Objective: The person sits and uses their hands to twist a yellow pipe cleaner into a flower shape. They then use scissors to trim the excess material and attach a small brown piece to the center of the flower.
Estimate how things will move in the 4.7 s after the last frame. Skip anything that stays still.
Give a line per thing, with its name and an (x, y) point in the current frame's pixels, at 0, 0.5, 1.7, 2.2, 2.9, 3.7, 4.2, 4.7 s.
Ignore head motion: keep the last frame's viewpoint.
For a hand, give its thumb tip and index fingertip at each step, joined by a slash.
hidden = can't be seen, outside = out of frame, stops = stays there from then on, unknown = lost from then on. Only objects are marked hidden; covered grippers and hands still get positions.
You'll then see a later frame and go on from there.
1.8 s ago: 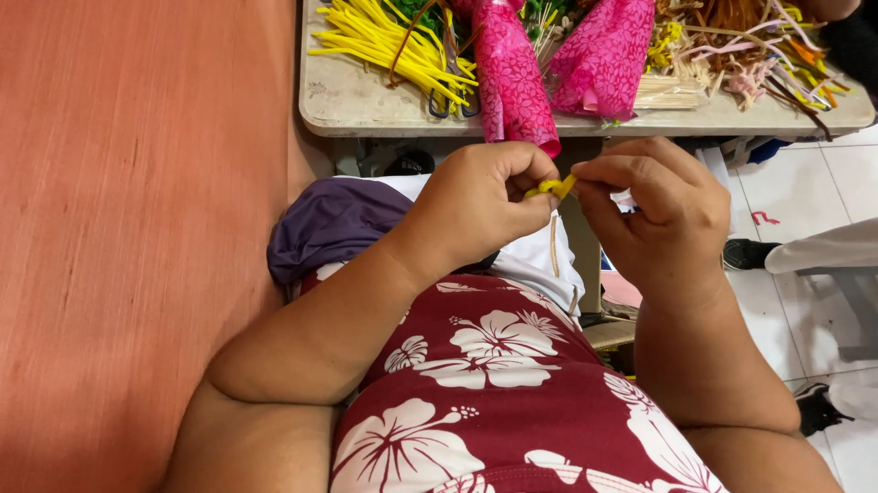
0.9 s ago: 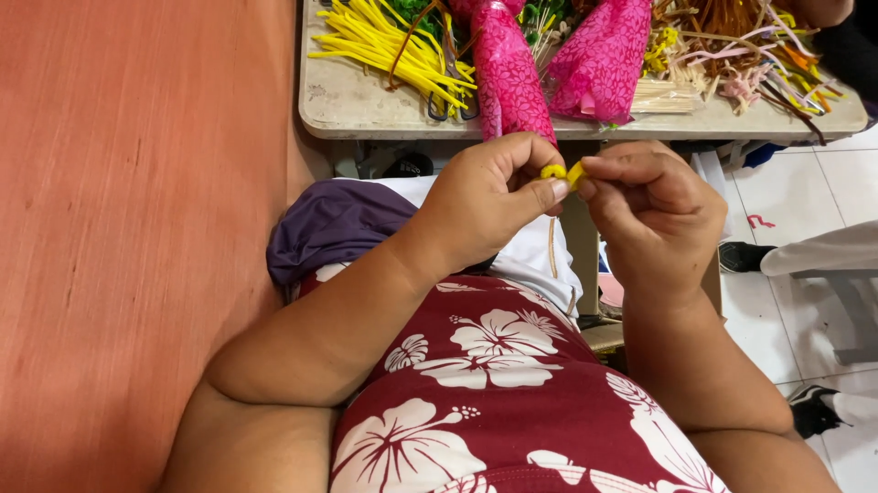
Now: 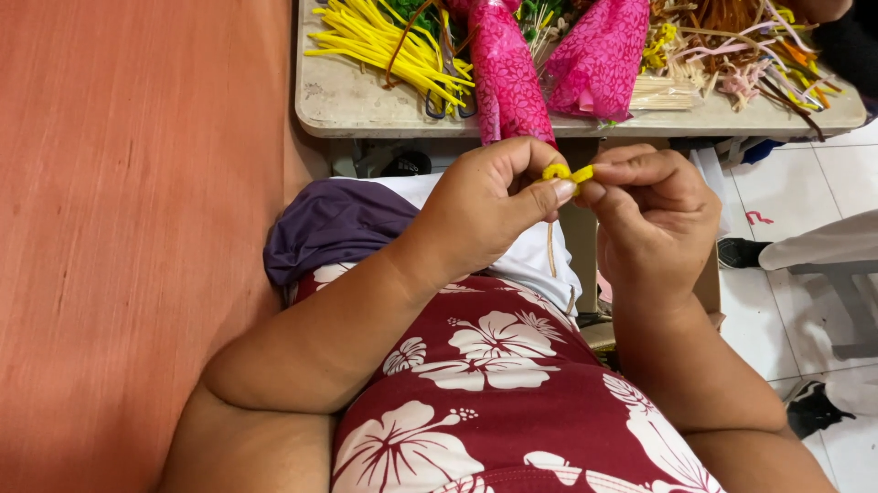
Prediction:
yellow pipe cleaner flower: (568, 174) (582, 190) (573, 200) (581, 205) (579, 191) (556, 180) (556, 183) (554, 173)
left hand: (564, 194)/(564, 191) (569, 201)/(582, 193) (567, 219)/(574, 180) (572, 230)/(589, 184) (572, 209)/(579, 184) (548, 191)/(549, 176) (547, 189)/(553, 174) (546, 187)/(551, 152)
right hand: (596, 193)/(613, 181) (590, 208)/(605, 181) (589, 210)/(590, 201) (603, 220)/(606, 209) (600, 209)/(620, 186) (570, 184)/(572, 166) (569, 192)/(584, 182) (555, 202)/(572, 185)

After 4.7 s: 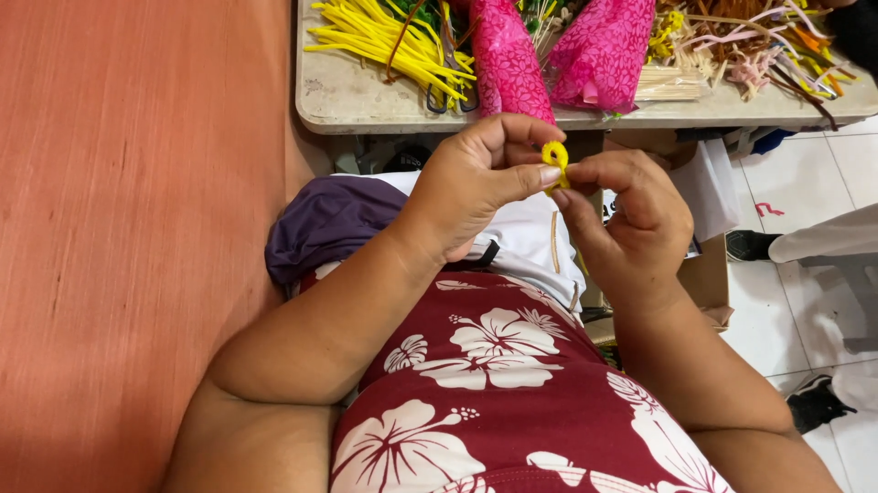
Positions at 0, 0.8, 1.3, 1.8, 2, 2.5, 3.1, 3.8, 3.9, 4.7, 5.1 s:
yellow pipe cleaner flower: (557, 166) (555, 167) (563, 166) (559, 166) (560, 166) (554, 170) (553, 187) (566, 170) (566, 169) (563, 163) (561, 179)
left hand: (548, 180)/(554, 144) (557, 164)/(556, 151) (562, 168)/(565, 149) (557, 166)/(565, 154) (558, 166)/(566, 154) (543, 170)/(551, 164) (550, 192)/(557, 180) (556, 179)/(559, 165) (557, 178)/(561, 163) (552, 170)/(561, 156) (558, 187)/(559, 175)
right hand: (558, 195)/(575, 178) (569, 182)/(574, 166) (580, 188)/(601, 168) (575, 171)/(575, 162) (576, 166)/(575, 159) (578, 158)/(575, 159) (569, 151)/(564, 158) (576, 164)/(587, 156) (580, 170)/(588, 161) (573, 169)/(590, 154) (579, 170)/(574, 157)

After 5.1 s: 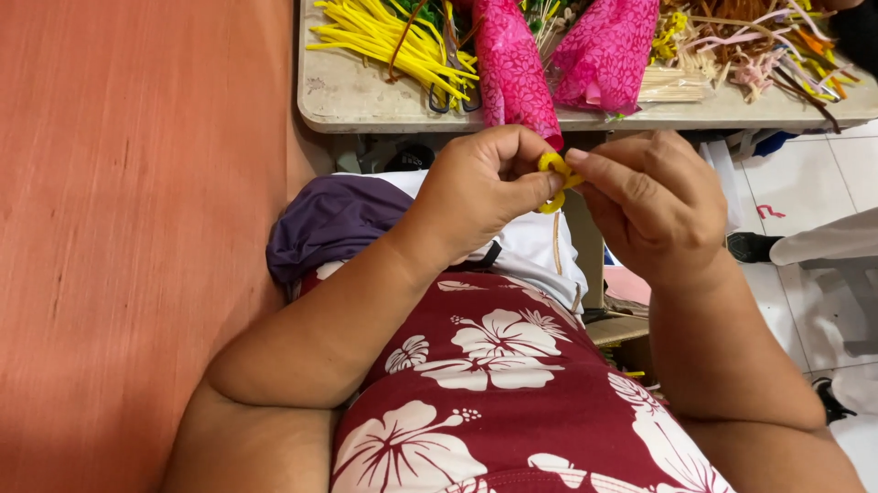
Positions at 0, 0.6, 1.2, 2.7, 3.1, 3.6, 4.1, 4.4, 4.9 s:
yellow pipe cleaner flower: (558, 177) (556, 196) (562, 162) (563, 144) (564, 148) (560, 161) (569, 176) (565, 171) (543, 146)
left hand: (555, 185)/(556, 172) (547, 207)/(546, 199) (549, 172)/(549, 167) (548, 160)/(551, 140) (553, 170)/(562, 140) (551, 169)/(561, 155) (558, 181)/(567, 167) (547, 174)/(564, 159) (538, 155)/(528, 148)
right hand: (576, 168)/(571, 154) (585, 198)/(581, 190) (597, 176)/(614, 123) (569, 201)/(587, 151) (576, 177)/(587, 150) (592, 184)/(591, 170) (601, 188)/(603, 179) (594, 177)/(598, 166) (564, 168)/(561, 167)

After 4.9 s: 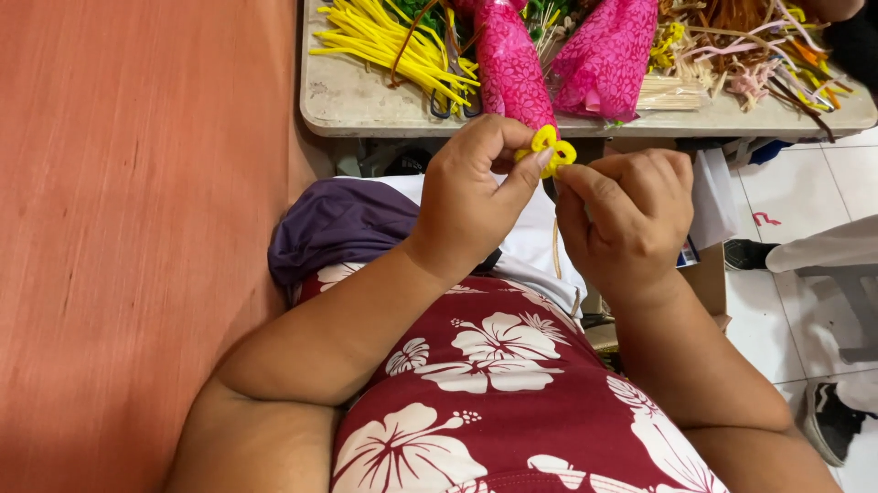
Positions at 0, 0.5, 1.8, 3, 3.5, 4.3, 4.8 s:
yellow pipe cleaner flower: (549, 151) (562, 168) (555, 173) (555, 172) (555, 173) (558, 181) (567, 188)
left hand: (544, 159)/(534, 152) (553, 182)/(552, 174) (550, 185)/(552, 167) (554, 180)/(554, 161) (554, 176)/(556, 164) (555, 188)/(552, 181) (562, 195)/(562, 185)
right hand: (569, 173)/(566, 171) (576, 168)/(583, 165) (588, 157)/(587, 147) (586, 169)/(587, 163) (576, 161)/(580, 176) (587, 182)/(581, 164) (594, 184)/(591, 178)

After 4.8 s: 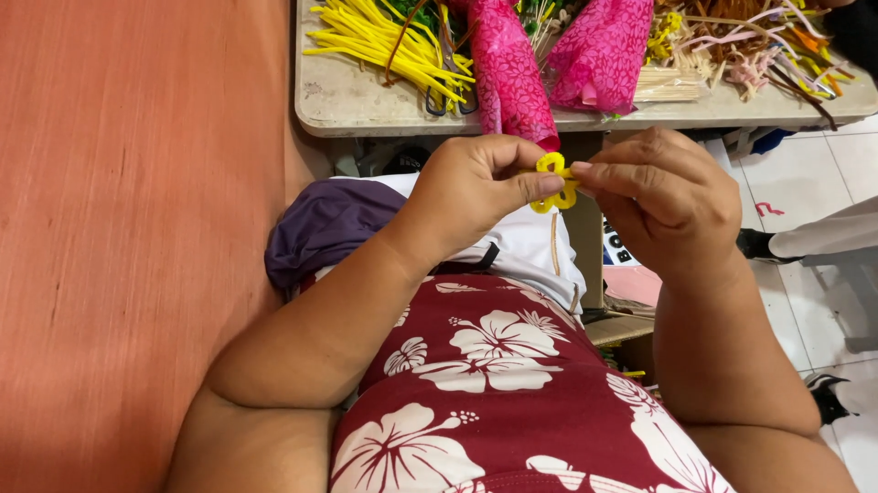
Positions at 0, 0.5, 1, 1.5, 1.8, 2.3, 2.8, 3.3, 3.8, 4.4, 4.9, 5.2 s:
yellow pipe cleaner flower: (558, 182) (561, 209) (583, 201) (563, 173) (556, 173) (551, 175) (551, 175) (545, 172) (538, 156) (565, 144) (568, 144) (558, 141)
left hand: (553, 189)/(554, 179) (559, 210)/(554, 200) (575, 204)/(577, 190) (552, 185)/(548, 174) (549, 185)/(542, 175) (539, 176)/(544, 173) (542, 174)/(539, 157) (534, 169)/(528, 154) (529, 161)/(524, 121) (535, 179)/(556, 128) (540, 173)/(543, 111) (528, 158)/(538, 122)
right hand: (585, 177)/(582, 171) (582, 202)/(575, 186) (598, 198)/(591, 200) (598, 179)/(606, 145) (582, 181)/(587, 166) (574, 176)/(577, 162) (569, 204)/(581, 146) (552, 189)/(579, 170) (538, 182)/(572, 163) (565, 150)/(579, 143) (571, 157)/(579, 155) (538, 168)/(575, 133)

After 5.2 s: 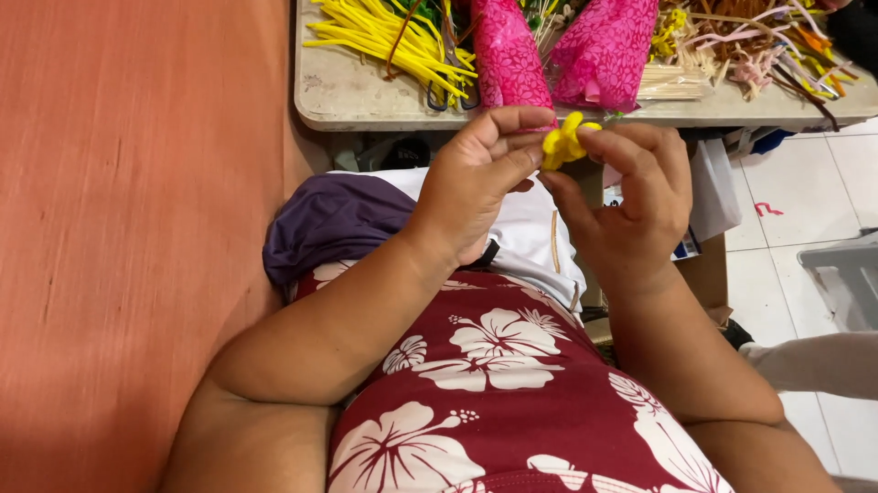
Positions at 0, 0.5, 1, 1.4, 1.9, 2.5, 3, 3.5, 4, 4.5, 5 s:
yellow pipe cleaner flower: (567, 141) (544, 132) (562, 150) (557, 152) (558, 160) (562, 167) (560, 165) (563, 178) (570, 166) (571, 191) (561, 178)
left hand: (535, 158)/(546, 121) (531, 154)/(529, 108) (540, 165)/(551, 144) (533, 172)/(547, 140) (551, 182)/(557, 139) (552, 186)/(545, 171) (552, 187)/(554, 159) (555, 200)/(558, 180) (544, 174)/(548, 154) (555, 194)/(560, 172) (556, 190)/(551, 178)
right hand: (545, 168)/(585, 134) (561, 183)/(603, 155) (567, 189)/(586, 174) (562, 198)/(578, 180) (554, 197)/(576, 183) (554, 199)/(571, 199) (550, 210)/(575, 195) (566, 208)/(589, 186) (575, 203)/(601, 179) (579, 185)/(583, 161) (584, 182)/(600, 166)

